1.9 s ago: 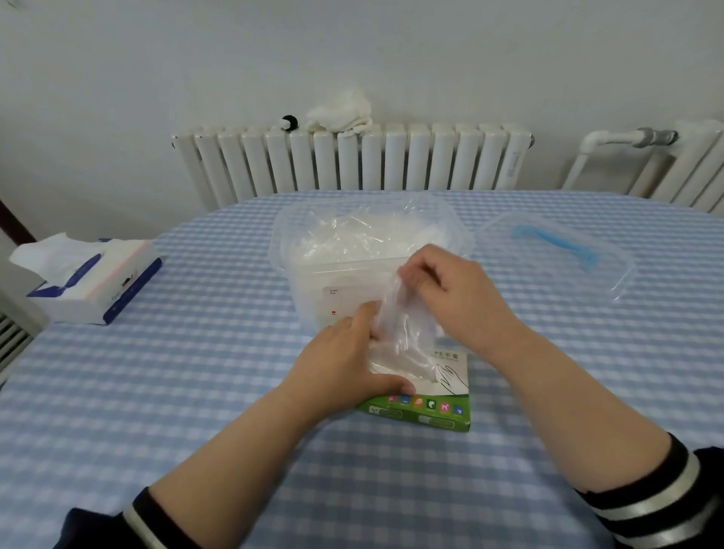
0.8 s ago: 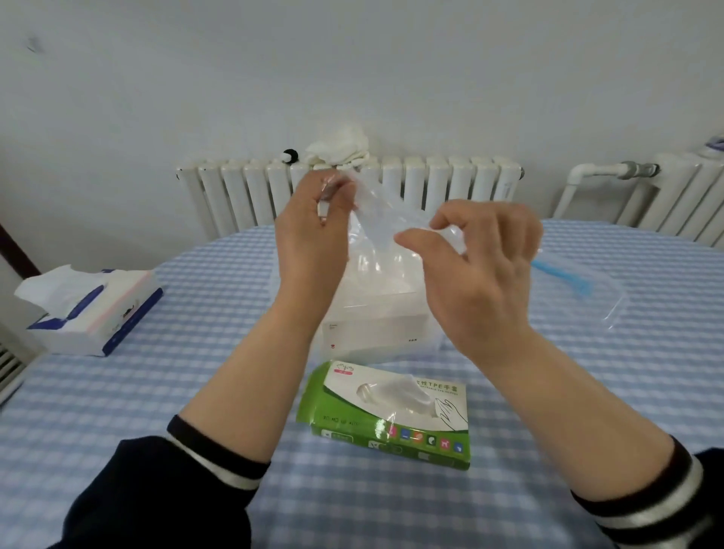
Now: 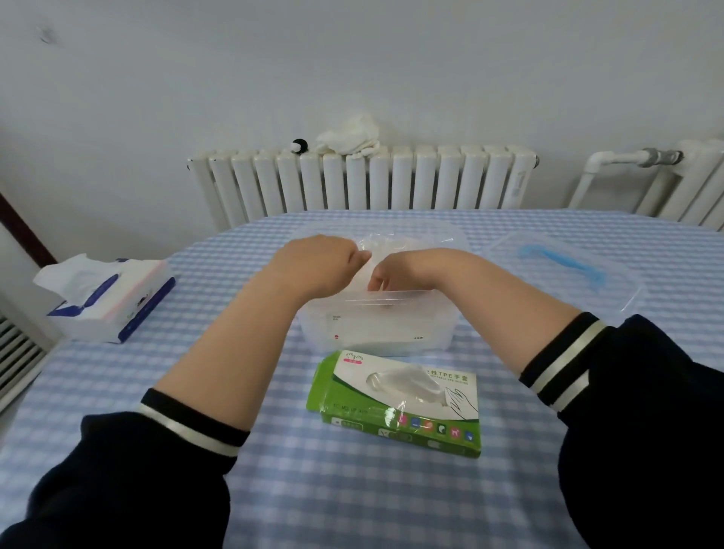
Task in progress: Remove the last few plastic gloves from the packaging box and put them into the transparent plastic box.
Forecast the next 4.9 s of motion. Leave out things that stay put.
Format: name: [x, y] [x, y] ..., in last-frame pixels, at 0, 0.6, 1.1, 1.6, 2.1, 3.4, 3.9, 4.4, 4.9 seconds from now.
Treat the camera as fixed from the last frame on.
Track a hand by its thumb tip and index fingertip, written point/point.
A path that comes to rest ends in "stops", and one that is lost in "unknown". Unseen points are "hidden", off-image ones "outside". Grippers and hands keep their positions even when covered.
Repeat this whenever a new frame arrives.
green and white glove packaging box: [396, 403] [396, 403] [406, 418] [409, 400] [400, 402] [400, 402] [400, 402] [407, 400] [399, 395]
clear plastic glove: hidden [406, 385] [399, 384] [453, 314] [478, 298] [382, 260] [389, 264] hidden hidden
clear plastic glove: hidden hidden hidden hidden hidden [405, 378] [405, 378] [403, 373] [442, 294]
left hand: [364, 249]/[345, 270] [349, 248]/[335, 269] [408, 363]/[402, 339] [417, 393]/[399, 336] [467, 259]/[466, 258] [366, 250]/[351, 274] [343, 273]/[344, 269] [428, 405]/[401, 320] [373, 305]/[391, 306]
right hand: [377, 292]/[370, 296] [403, 280]/[398, 281] [392, 366]/[402, 364] [468, 248]/[468, 262] [488, 233]/[501, 242] [398, 238]/[404, 254] [393, 387]/[388, 357] [401, 343]/[407, 348] [464, 262]/[465, 269]

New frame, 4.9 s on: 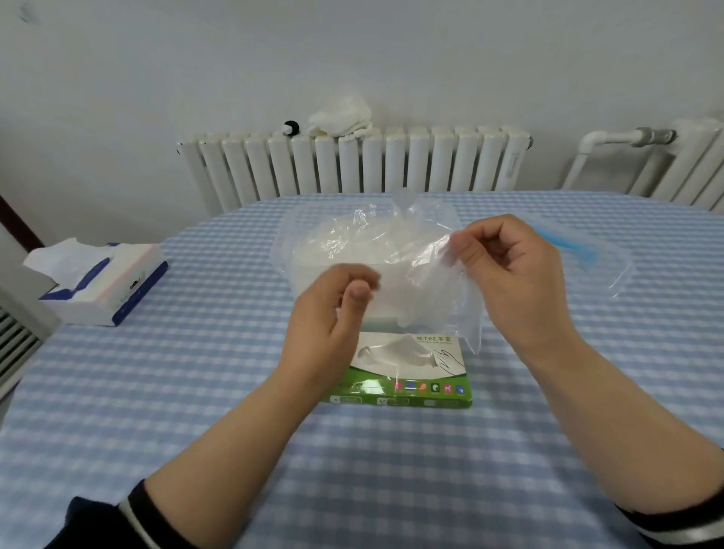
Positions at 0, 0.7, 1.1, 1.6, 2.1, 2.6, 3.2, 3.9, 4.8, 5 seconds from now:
clear plastic glove: [430, 266] [461, 276] [462, 184] [355, 233] [379, 170] [356, 224] [357, 245] [377, 240] hidden hidden
clear plastic glove: hidden hidden hidden hidden hidden hidden [397, 351] [397, 351] [415, 297] [420, 284]
left hand: [360, 275]/[380, 279] [447, 217]/[445, 231] [424, 123]/[426, 143] [351, 178]/[351, 186] [366, 127]/[356, 137] [365, 198]/[362, 196] [326, 259]/[339, 265] [310, 252]/[334, 240] [410, 368]/[387, 308] [376, 292]/[385, 323]
right hand: [451, 235]/[453, 242] [466, 216]/[482, 230] [491, 219]/[504, 217] [368, 267]/[376, 225] [451, 160]/[476, 107] [371, 218]/[362, 244] [371, 261]/[379, 270] [378, 331]/[375, 319] [431, 247]/[436, 259] [438, 236]/[446, 246]

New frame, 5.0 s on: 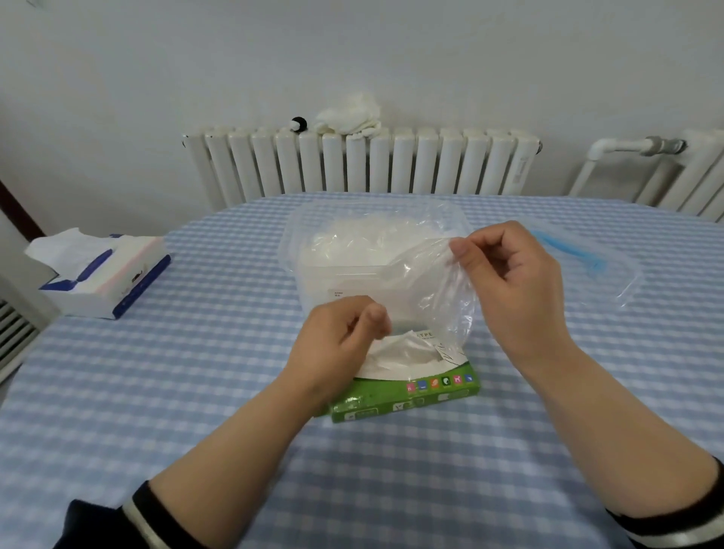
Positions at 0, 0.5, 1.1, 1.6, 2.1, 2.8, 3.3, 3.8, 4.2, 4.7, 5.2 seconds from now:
green and white glove packaging box: [398, 379] [398, 379] [398, 379] [398, 379] [398, 379] [421, 391] [415, 393] [414, 391] [399, 380] stops
clear plastic glove: [432, 289] [441, 279] [381, 200] [363, 234] [370, 236] [374, 239] hidden hidden hidden hidden hidden
clear plastic glove: hidden hidden hidden hidden [399, 352] [399, 352] [396, 357] [419, 311] [460, 293] [448, 208] [389, 202]
left hand: [388, 295]/[393, 327] [428, 242]/[435, 252] [353, 169]/[369, 177] [325, 223]/[326, 206] [324, 240]/[339, 247] [430, 387]/[406, 298] [419, 395]/[397, 299] [420, 393]/[391, 306] [377, 281]/[381, 300] [450, 175]/[468, 197] [348, 174]/[354, 176]
right hand: [452, 240]/[459, 250] [479, 219]/[494, 243] [399, 249]/[391, 208] [362, 241]/[367, 252] [398, 210]/[397, 221] [392, 356]/[394, 332] [387, 328]/[390, 333] [448, 245]/[441, 256] [479, 214]/[477, 242] [449, 247]/[455, 217] [354, 239]/[350, 226]

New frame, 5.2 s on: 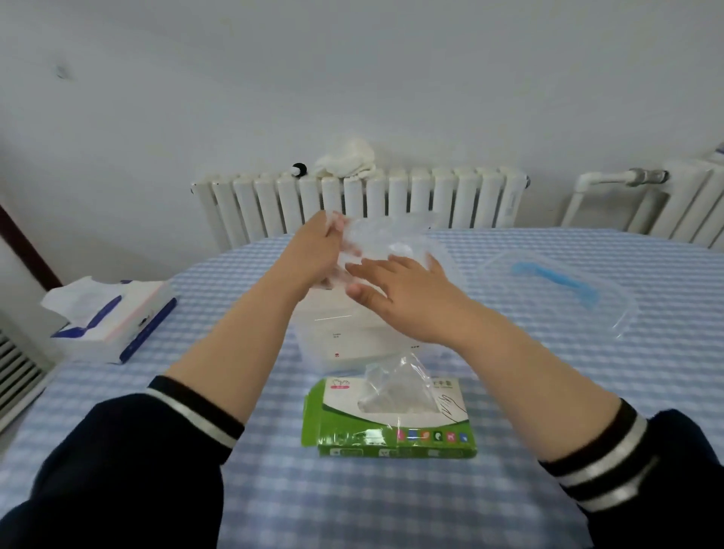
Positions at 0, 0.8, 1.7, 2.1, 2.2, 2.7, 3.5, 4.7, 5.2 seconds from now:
green and white glove packaging box: [390, 419] [390, 419] [411, 420] [396, 420] [396, 420] [396, 420] [396, 420] [405, 428] [393, 417]
clear plastic glove: [379, 247] [371, 278] hidden hidden hidden hidden hidden hidden hidden
clear plastic glove: [398, 385] [398, 385] [433, 305] [432, 306] [438, 310] [396, 232] [347, 278] [363, 282] hidden
clear plastic glove: hidden hidden hidden [398, 396] [398, 396] [398, 396] [398, 396] [393, 391] [422, 309]
left hand: [340, 221]/[347, 222] [344, 267]/[331, 289] [415, 396]/[391, 358] [401, 286]/[409, 306] [425, 276]/[423, 290] [369, 205]/[377, 213] [313, 285]/[314, 264] [408, 424]/[388, 338] [394, 372]/[384, 371]
right hand: [346, 283]/[344, 269] [398, 248]/[400, 259] [453, 253]/[440, 267] [437, 259]/[458, 292] [438, 260]/[468, 293] [429, 248]/[435, 229] [375, 295]/[368, 292] [387, 362]/[395, 367] [450, 274]/[457, 290]

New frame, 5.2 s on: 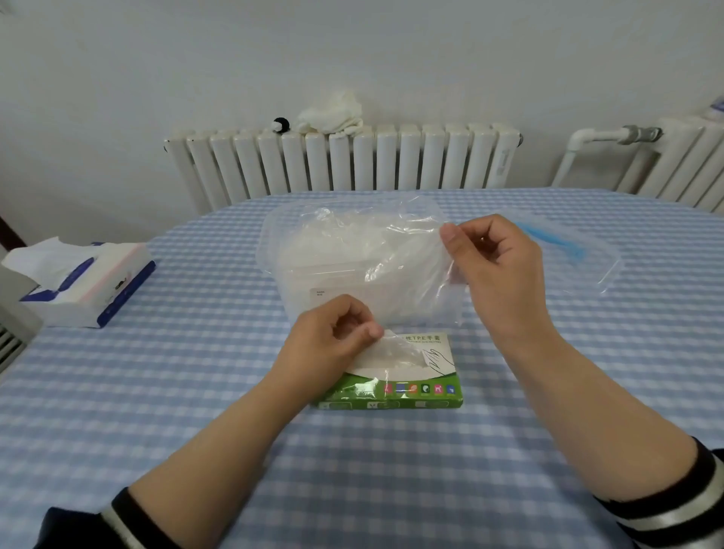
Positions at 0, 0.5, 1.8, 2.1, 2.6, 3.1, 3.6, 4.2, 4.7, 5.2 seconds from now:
clear plastic glove: [413, 260] [426, 257] [349, 233] [351, 230] [361, 224] [361, 224] hidden hidden hidden hidden
clear plastic glove: hidden [385, 350] [385, 350] [385, 350] [385, 350] [378, 350] [416, 291] [437, 278] [422, 150] [344, 222]
left hand: [383, 328]/[373, 327] [432, 230]/[439, 235] [342, 220]/[354, 194] [324, 220]/[343, 211] [328, 222]/[335, 227] [409, 369]/[393, 298] [404, 373]/[377, 301] [426, 253]/[425, 249] [378, 117]/[403, 109] [313, 203]/[304, 189]
right hand: [443, 224]/[449, 240] [451, 212]/[446, 236] [357, 242]/[360, 256] [341, 236]/[360, 263] [401, 221]/[397, 228] [379, 335]/[383, 330] [441, 245]/[440, 262] [470, 221]/[471, 244] [483, 230]/[493, 210] [352, 235]/[346, 226]

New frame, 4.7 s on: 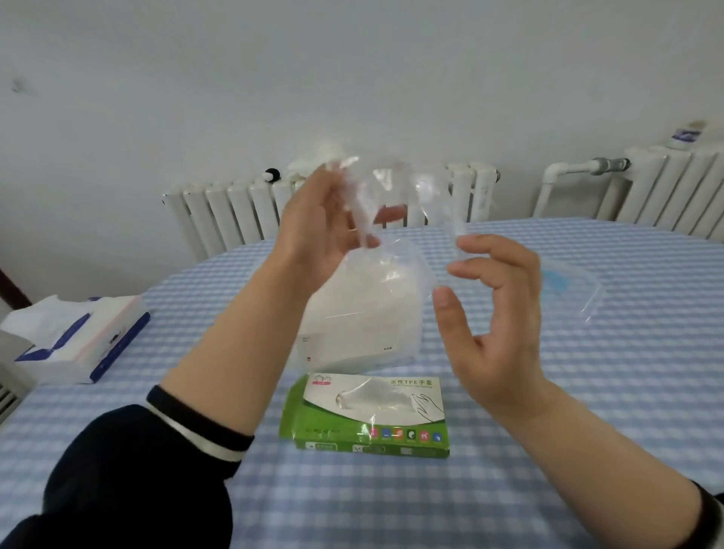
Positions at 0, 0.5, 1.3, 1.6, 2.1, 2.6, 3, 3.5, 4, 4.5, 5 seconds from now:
green and white glove packaging box: [369, 415] [369, 415] [369, 415] [370, 433] [374, 427] [382, 429] [367, 418] stops
clear plastic glove: [390, 204] [326, 269] [340, 269] hidden hidden hidden hidden hidden hidden hidden hidden
clear plastic glove: [377, 397] [377, 397] [377, 397] [365, 389] [367, 390] [377, 385] [410, 316] [427, 326] [454, 212] [333, 268] [324, 276]
left hand: [347, 179]/[370, 169] [297, 252]/[289, 239] [293, 309]/[318, 291] [390, 411]/[370, 345] [391, 418]/[366, 341] [393, 419]/[366, 361] [384, 380]/[370, 361] [415, 308]/[413, 301] [402, 169]/[412, 178] [284, 246]/[280, 230] [278, 269]/[287, 250]
right hand: [444, 279]/[451, 261] [331, 284]/[328, 274] [345, 330]/[352, 335] [359, 393]/[356, 366] [365, 357]/[376, 363] [362, 359]/[381, 355] [437, 271]/[423, 292] [447, 265]/[419, 296] [444, 303]/[473, 226] [360, 269]/[373, 264] [316, 287]/[330, 305]

